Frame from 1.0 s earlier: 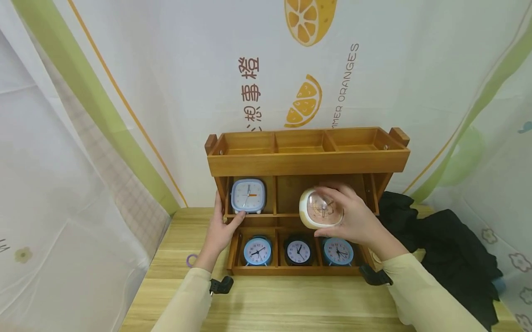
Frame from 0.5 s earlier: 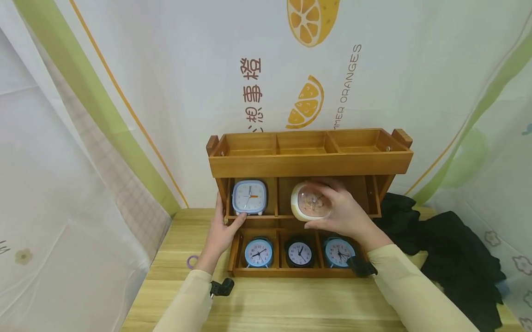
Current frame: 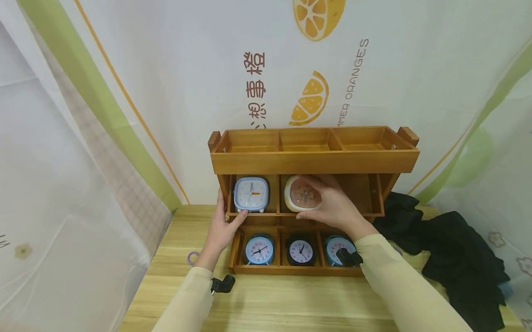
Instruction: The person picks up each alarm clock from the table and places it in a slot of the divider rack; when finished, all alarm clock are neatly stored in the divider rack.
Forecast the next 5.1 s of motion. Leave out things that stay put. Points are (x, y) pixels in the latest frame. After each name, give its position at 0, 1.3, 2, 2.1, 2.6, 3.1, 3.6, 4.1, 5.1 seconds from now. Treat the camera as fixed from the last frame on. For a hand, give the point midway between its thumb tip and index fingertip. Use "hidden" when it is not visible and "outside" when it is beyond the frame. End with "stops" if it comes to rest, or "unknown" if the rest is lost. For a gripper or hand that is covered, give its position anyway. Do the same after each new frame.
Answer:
white square alarm clock: hidden (433, 295) hidden hidden hidden (412, 305) (413, 307) (408, 300) (372, 219)
right hand: (298, 198) (300, 205) (337, 228) (344, 232) (380, 278) (401, 297) (404, 303) (399, 296) (361, 221)

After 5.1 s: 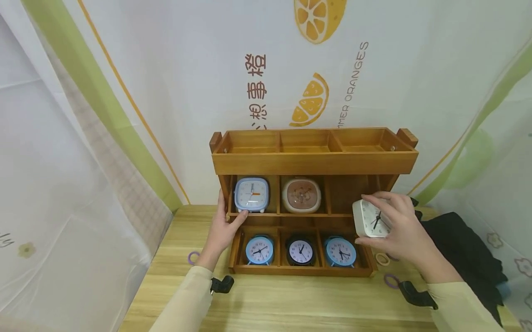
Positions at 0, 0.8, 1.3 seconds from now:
white square alarm clock: (372, 219) (348, 194) (345, 194)
right hand: (360, 221) (338, 195) (338, 195)

